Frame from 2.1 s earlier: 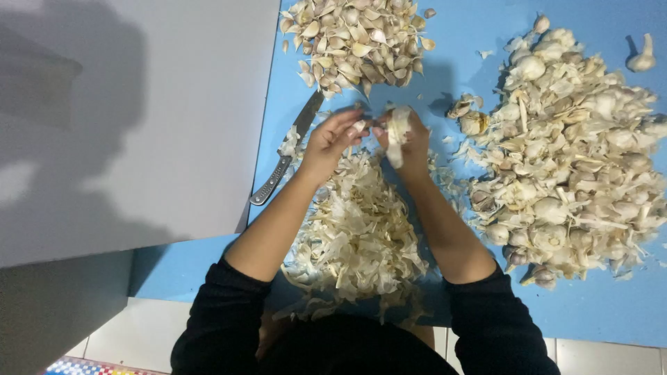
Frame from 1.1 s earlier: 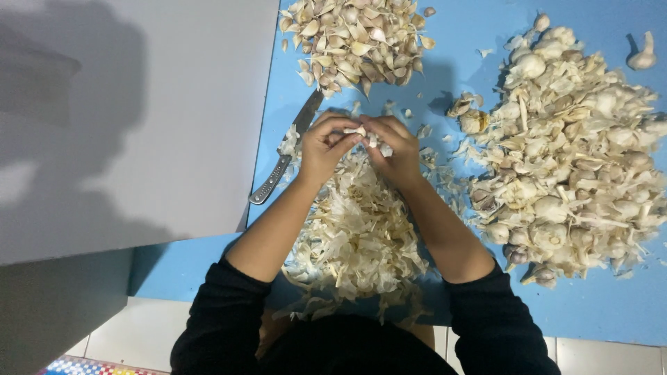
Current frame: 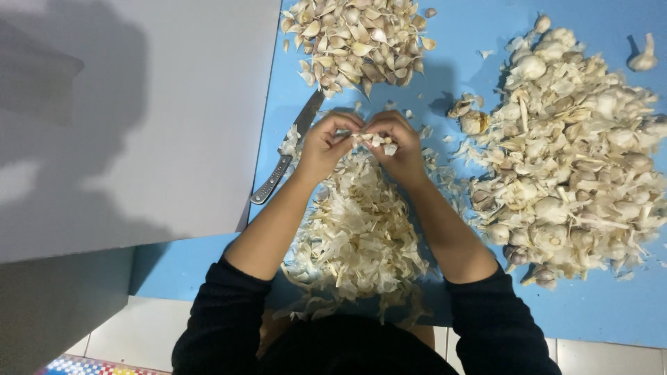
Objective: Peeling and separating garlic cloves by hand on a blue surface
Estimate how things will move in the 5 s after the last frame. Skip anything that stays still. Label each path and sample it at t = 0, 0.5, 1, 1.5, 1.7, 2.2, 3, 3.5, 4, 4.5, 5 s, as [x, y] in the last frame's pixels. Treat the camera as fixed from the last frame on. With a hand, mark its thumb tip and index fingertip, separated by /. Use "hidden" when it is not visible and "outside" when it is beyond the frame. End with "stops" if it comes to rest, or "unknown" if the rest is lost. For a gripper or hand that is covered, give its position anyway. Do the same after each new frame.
small garlic cloves: [370, 139] [365, 127] [367, 131] [369, 131] [367, 134] [383, 123] [374, 130] [372, 129] [362, 131] [364, 132] [373, 129]
left hand: [360, 135]/[359, 127] [367, 139]/[361, 120] [359, 131]/[360, 118] [363, 139]/[361, 121] [359, 134]/[361, 128] [362, 139]/[357, 130] [357, 135]/[366, 134] [335, 118]/[350, 109] [361, 137]/[349, 112] [364, 139]/[355, 121] [366, 139]/[364, 128]
right hand: [366, 136]/[368, 131] [372, 129]/[367, 128] [370, 130]/[372, 125] [370, 131]/[372, 122] [364, 135]/[365, 126] [392, 121]/[396, 117] [376, 128]/[371, 121] [375, 130]/[365, 127] [367, 128]/[363, 122] [367, 131]/[363, 128] [375, 126]/[373, 122]

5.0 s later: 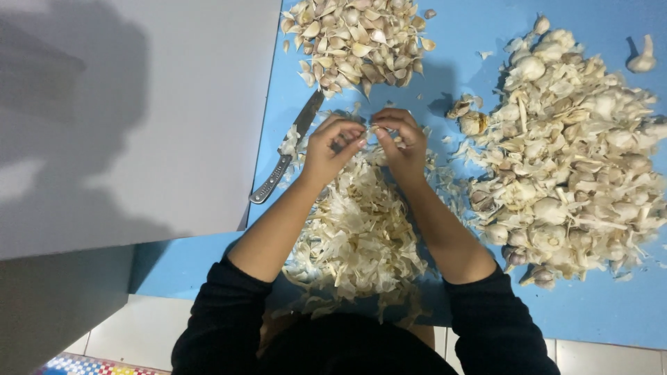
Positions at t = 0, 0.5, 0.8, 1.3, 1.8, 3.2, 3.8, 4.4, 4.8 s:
small garlic cloves: [373, 130] [366, 134] [380, 125] [413, 97] [398, 5] hidden hidden hidden hidden
left hand: [366, 140]/[364, 129] [361, 134]/[362, 138] [348, 126]/[352, 133] [344, 125]/[349, 140] [346, 128]/[348, 140] [350, 131]/[353, 130] [370, 148]/[362, 120] [356, 137]/[361, 125] [365, 139]/[359, 123]
right hand: [375, 127]/[373, 123] [369, 130]/[366, 128] [384, 121]/[377, 126] [422, 96]/[420, 105] [388, 11]/outside [368, 177]/[364, 137] [367, 136]/[376, 130] [390, 124]/[391, 120] [398, 127]/[391, 126]

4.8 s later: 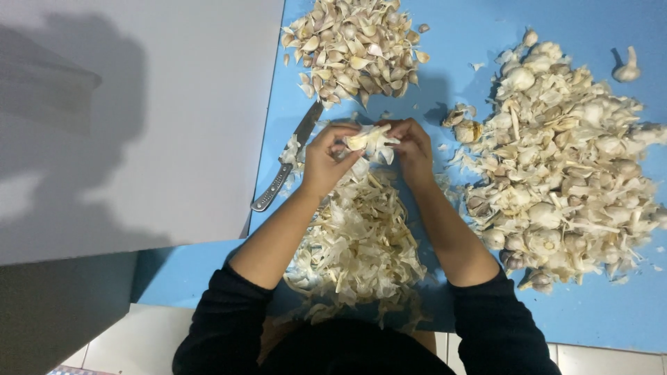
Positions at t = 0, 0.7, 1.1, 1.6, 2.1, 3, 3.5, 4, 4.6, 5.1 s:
partial garlic bulb with papery skin: [367, 142] [367, 143] [363, 141] [360, 143] [359, 141] [357, 142] [357, 138] [357, 139] [352, 137] [347, 135]
left hand: [365, 147]/[359, 132] [352, 140]/[363, 130] [355, 141]/[357, 123] [359, 144]/[356, 141] [360, 145]/[356, 138] [358, 143]/[351, 131] [359, 141]/[356, 124] [356, 141]/[360, 125] [349, 141]/[353, 135] [338, 136]/[344, 127]
right hand: [397, 135]/[390, 135] [375, 148]/[374, 135] [376, 152]/[372, 140] [367, 146]/[359, 138] [370, 142]/[358, 135] [360, 149]/[369, 140] [364, 146]/[364, 147] [368, 144]/[366, 160] [364, 146]/[358, 144] [385, 134]/[367, 133]

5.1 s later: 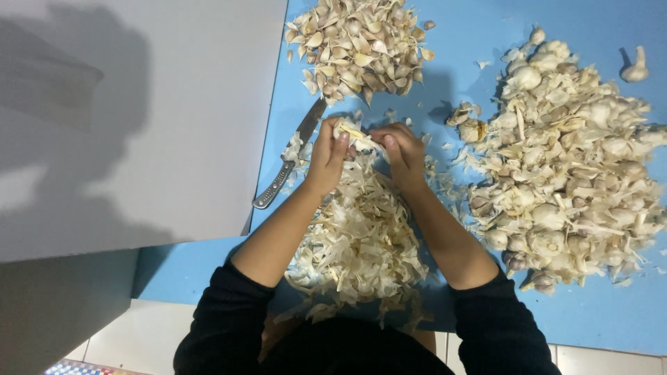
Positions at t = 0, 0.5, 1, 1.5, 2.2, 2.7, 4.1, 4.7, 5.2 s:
partial garlic bulb with papery skin: [351, 133] [355, 134] [369, 140] [377, 141] [369, 133] [360, 135] [366, 141] [373, 137] [373, 136]
left hand: [342, 134]/[348, 124] [352, 135]/[352, 120] [364, 142]/[359, 135] [366, 143]/[368, 141] [363, 137]/[363, 135] [353, 137]/[352, 131] [350, 133]/[351, 135] [363, 137]/[358, 122] [367, 146]/[364, 145]
right hand: [389, 132]/[371, 131] [374, 136]/[375, 135] [380, 137]/[379, 140] [387, 136]/[383, 130] [363, 144]/[364, 136] [371, 142]/[367, 137] [371, 139]/[371, 133] [385, 136]/[394, 127] [372, 140]/[374, 123]

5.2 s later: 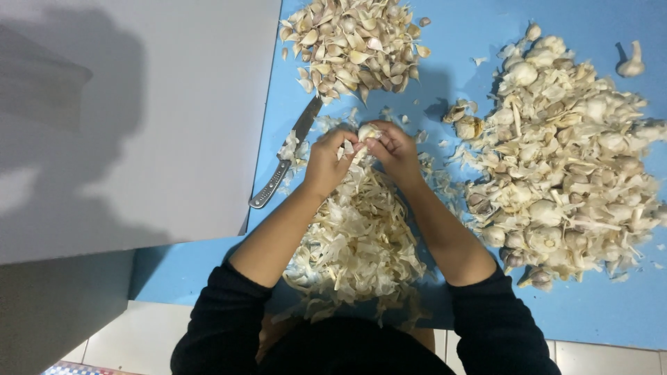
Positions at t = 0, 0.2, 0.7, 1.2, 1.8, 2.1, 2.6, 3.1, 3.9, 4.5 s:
partial garlic bulb with papery skin: [369, 133] [367, 133] [360, 135] [373, 134] [372, 132] [370, 134] [355, 135] [352, 131] [357, 138] [351, 136]
left hand: [363, 144]/[359, 143] [362, 143]/[359, 144] [356, 143]/[347, 143] [344, 136]/[351, 134] [352, 137]/[354, 138] [356, 138]/[357, 131] [355, 136]/[348, 124] [352, 133]/[350, 111] [352, 137]/[364, 119] [354, 139]/[352, 114]
right hand: [368, 138]/[370, 121] [369, 140]/[371, 122] [355, 146]/[365, 133] [369, 141]/[373, 136] [380, 134]/[385, 122] [377, 134]/[378, 119] [354, 154]/[370, 124] [369, 136]/[360, 134] [375, 141]/[373, 151] [365, 140]/[359, 137]

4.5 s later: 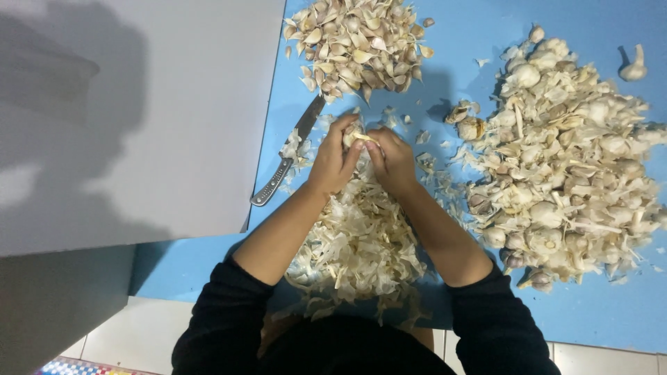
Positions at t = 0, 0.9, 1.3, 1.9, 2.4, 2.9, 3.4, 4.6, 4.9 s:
left hand: [357, 138]/[356, 113] [367, 146]/[353, 130] [364, 141]/[362, 126] [370, 144]/[369, 131] [362, 144]/[369, 133] [355, 139]/[366, 137] [350, 135]/[365, 132] [373, 148]/[364, 135] [367, 141]/[366, 131]
right hand: [368, 139]/[363, 136] [362, 145]/[358, 129] [366, 141]/[368, 131] [371, 143]/[370, 145] [379, 137]/[367, 140] [377, 136]/[366, 143] [384, 136]/[369, 138] [362, 144]/[360, 131] [361, 144]/[365, 125]

